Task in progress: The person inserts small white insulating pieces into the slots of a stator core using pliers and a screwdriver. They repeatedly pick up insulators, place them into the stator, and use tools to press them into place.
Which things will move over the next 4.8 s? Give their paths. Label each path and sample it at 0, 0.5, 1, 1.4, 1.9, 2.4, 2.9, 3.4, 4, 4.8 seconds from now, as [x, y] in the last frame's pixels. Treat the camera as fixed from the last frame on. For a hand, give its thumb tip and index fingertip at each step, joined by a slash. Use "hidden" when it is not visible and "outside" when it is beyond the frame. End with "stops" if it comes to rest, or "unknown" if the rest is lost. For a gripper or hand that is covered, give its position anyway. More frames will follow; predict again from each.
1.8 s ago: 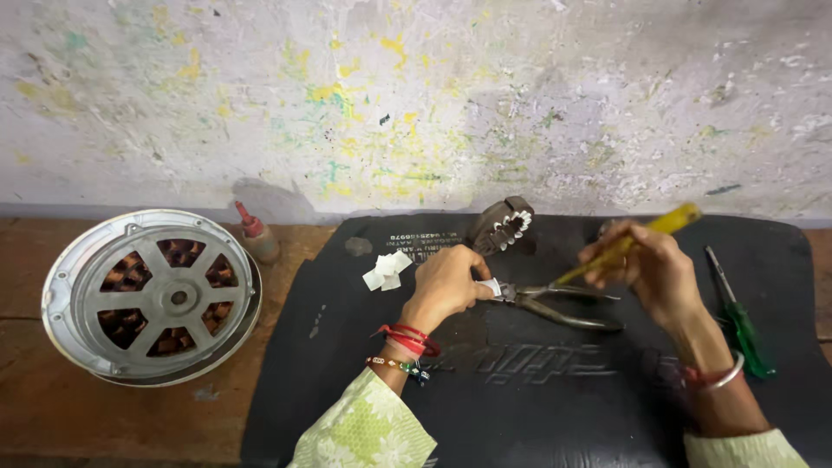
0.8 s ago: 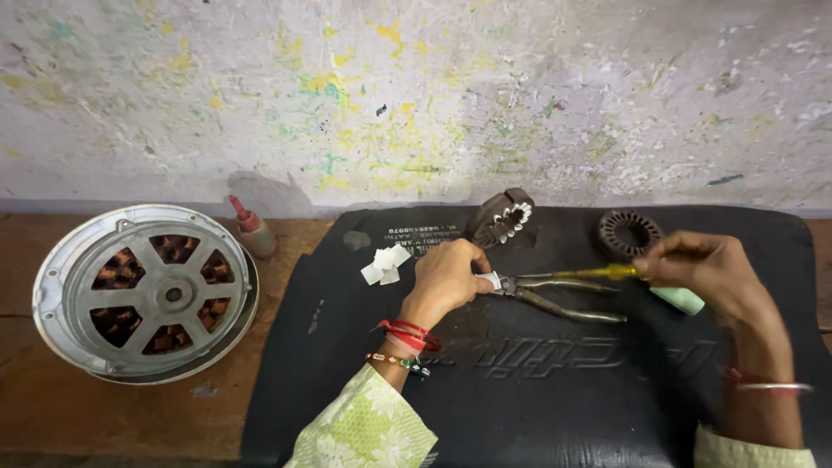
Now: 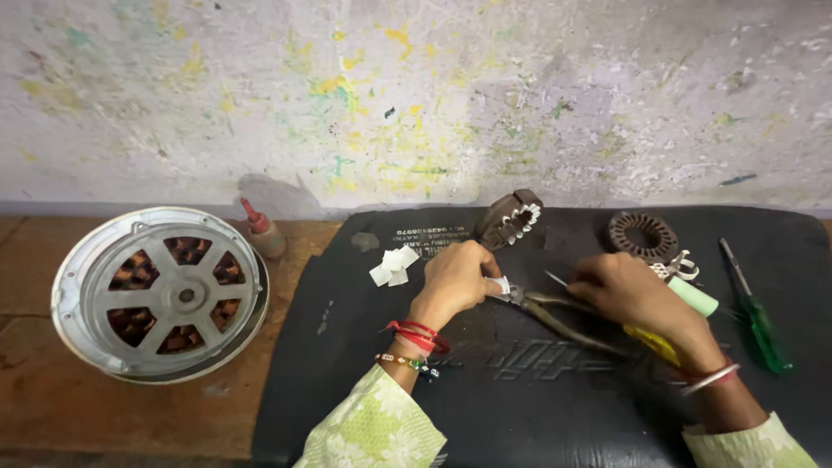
yellow-handled screwdriver: [630, 330] [616, 286] [624, 282] [631, 283] [630, 284] [636, 291] [640, 277] [630, 263] [636, 267] [665, 273]
small white insulating piece: [498, 285] [496, 289] [497, 289] [494, 286] [496, 285] [496, 286] [495, 285] [493, 283] [413, 252] hidden
left hand: [501, 290]/[495, 277] [494, 298]/[491, 278] [496, 288]/[488, 280] [492, 282]/[482, 279] [494, 285]/[484, 280] [495, 284]/[486, 277] [493, 282]/[485, 276] [491, 278]/[485, 275] [406, 250]/[402, 246] [497, 242]/[489, 215]
right hand: [579, 288]/[579, 281] [536, 286]/[533, 276] [532, 291]/[528, 282] [528, 287]/[529, 280] [523, 285]/[529, 280] [521, 277]/[530, 276] [523, 281]/[528, 277] [527, 293]/[529, 285] [530, 278]/[533, 274] [517, 293]/[533, 277]

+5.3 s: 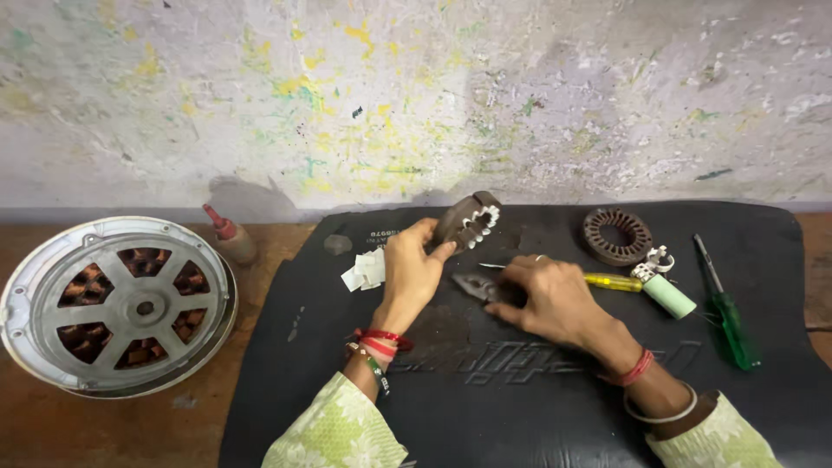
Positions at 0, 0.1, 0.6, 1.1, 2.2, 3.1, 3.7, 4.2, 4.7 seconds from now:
metal pliers: [514, 299] [523, 284] [522, 293] [530, 294] [523, 300] [520, 296] [514, 314] [506, 313] [508, 308]
right hand: [492, 308]/[511, 283] [500, 296]/[523, 278] [512, 326]/[524, 264] [553, 341]/[567, 291] [529, 338]/[551, 322] [529, 339]/[545, 297] [548, 349]/[537, 331] [544, 351]/[525, 332] [544, 349]/[527, 329]

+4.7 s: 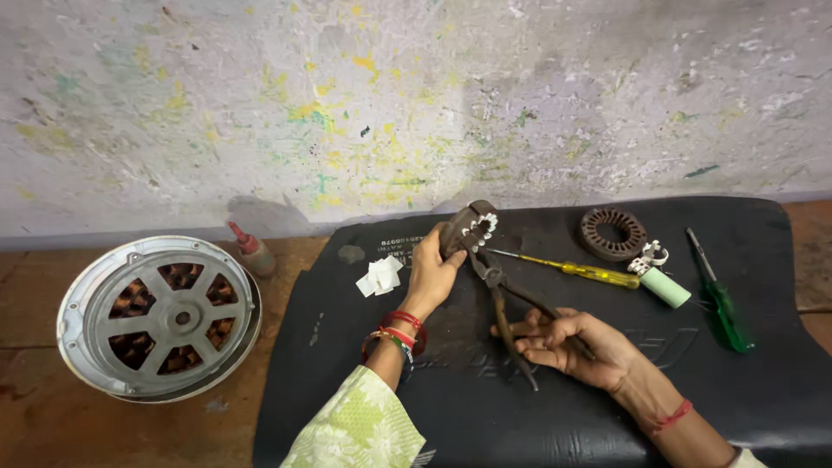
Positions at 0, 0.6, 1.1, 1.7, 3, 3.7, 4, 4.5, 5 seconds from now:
metal pliers: [514, 304] [519, 301] [512, 303] [515, 297] [539, 324] stops
right hand: [550, 340]/[533, 322] [552, 335]/[546, 320] [535, 325]/[532, 320] [542, 329]/[543, 318] [533, 278]/[535, 264] [479, 251]/[493, 205] [478, 248]/[496, 203] [479, 236]/[495, 204] [470, 242]/[491, 207]

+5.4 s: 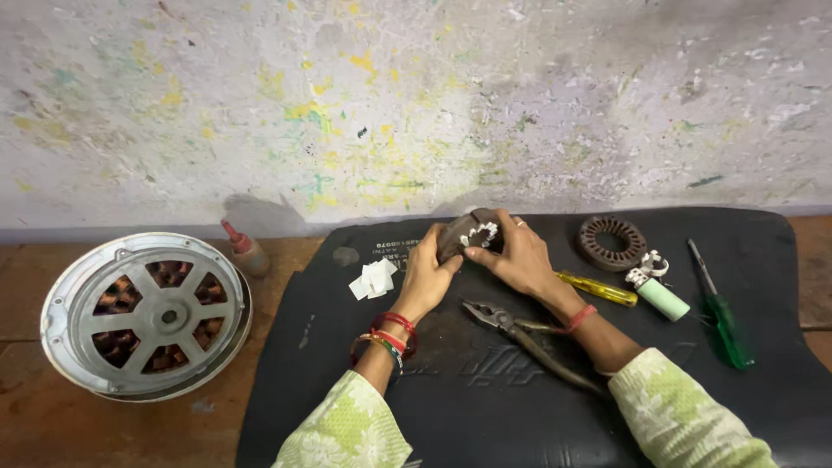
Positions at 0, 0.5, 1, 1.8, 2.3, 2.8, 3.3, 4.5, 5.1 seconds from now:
small white insulating piece: hidden hidden hidden [430, 208] [421, 203] [465, 230] [468, 235] [462, 234] hidden
left hand: [460, 257]/[450, 229] [460, 259]/[459, 235] [458, 256]/[463, 241] [455, 240]/[439, 213] [449, 234]/[430, 211] [465, 244]/[460, 238] [473, 244]/[466, 224] [453, 233]/[458, 235] [475, 249]/[479, 255]
right hand: [468, 249]/[484, 215] [472, 239]/[490, 219] [471, 250]/[484, 226] [474, 233]/[488, 219] [476, 240]/[492, 201] [490, 233]/[493, 225] [475, 243]/[479, 227] [475, 241]/[476, 229] [482, 235]/[483, 242]

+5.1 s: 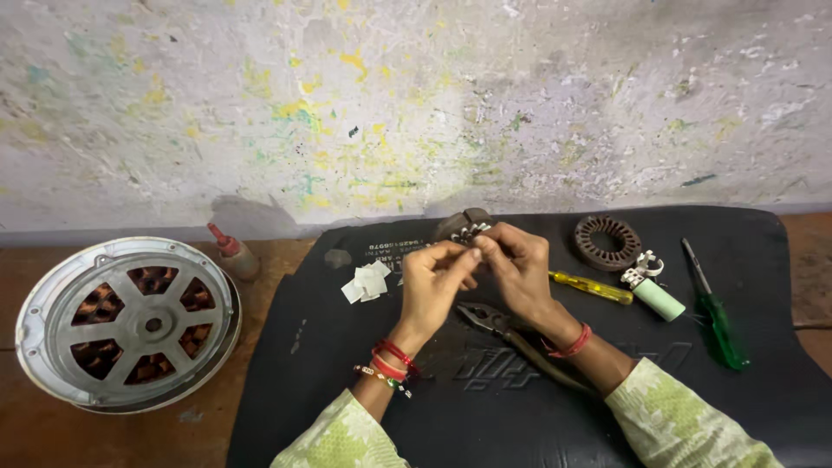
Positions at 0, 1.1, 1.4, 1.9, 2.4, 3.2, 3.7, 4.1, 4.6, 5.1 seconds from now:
stator core with white insulators: [464, 231] [464, 231] [464, 231] [464, 231] [464, 231] [464, 231] [464, 231] [464, 231] [456, 241] [447, 246]
small white insulating piece: hidden [472, 241] [467, 240] [465, 247] [467, 252] [417, 252] [382, 274] hidden hidden hidden
left hand: [473, 253]/[476, 260] [470, 251]/[473, 241] [461, 246]/[462, 245] [459, 249]/[460, 244] [463, 253]/[464, 249] [403, 253]/[407, 254] [374, 276]/[363, 272] [436, 264]/[423, 220] [440, 253]/[434, 223] [445, 258]/[424, 205]
right hand: [480, 239]/[481, 247] [481, 239]/[469, 229] [484, 239]/[466, 225] [476, 240]/[475, 238] [476, 240]/[474, 243] [495, 225]/[489, 218] [507, 224]/[500, 215] [496, 241]/[505, 237] [478, 248]/[487, 210] [485, 252]/[480, 220]

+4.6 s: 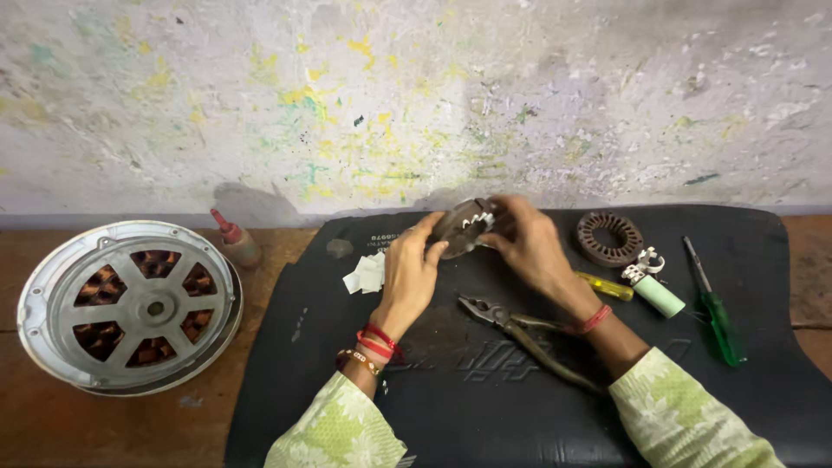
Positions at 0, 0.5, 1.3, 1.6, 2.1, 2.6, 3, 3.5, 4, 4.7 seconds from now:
metal pliers: [528, 330] [528, 330] [528, 330] [530, 330] [538, 316] [514, 292] [523, 284] [522, 277] stops
stator core with white insulators: [464, 227] [456, 232] [456, 233] [456, 232] [456, 232] [454, 229] [450, 228] [446, 230] stops
left hand: [444, 243]/[439, 212] [449, 247]/[429, 193] [448, 254]/[438, 217] [450, 249]/[441, 221] [452, 237]/[447, 230] [452, 234]/[444, 234] [452, 231]/[443, 242] [448, 234]/[442, 250] [444, 239]/[438, 251] [449, 241]/[446, 249]
right hand: [483, 238]/[493, 200] [489, 242]/[485, 210] [513, 345]/[504, 279] [549, 383]/[533, 302] [551, 328]/[543, 300] [514, 311]/[518, 311] [518, 298]/[535, 285] [528, 295]/[541, 270] [529, 292]/[542, 262] [533, 293]/[546, 259]

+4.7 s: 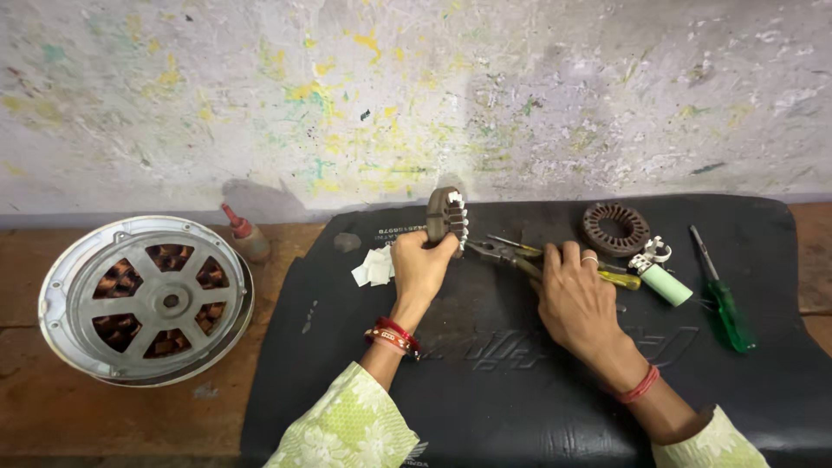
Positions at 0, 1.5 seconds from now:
right hand: [539, 285]/[552, 250] [544, 293]/[553, 269]

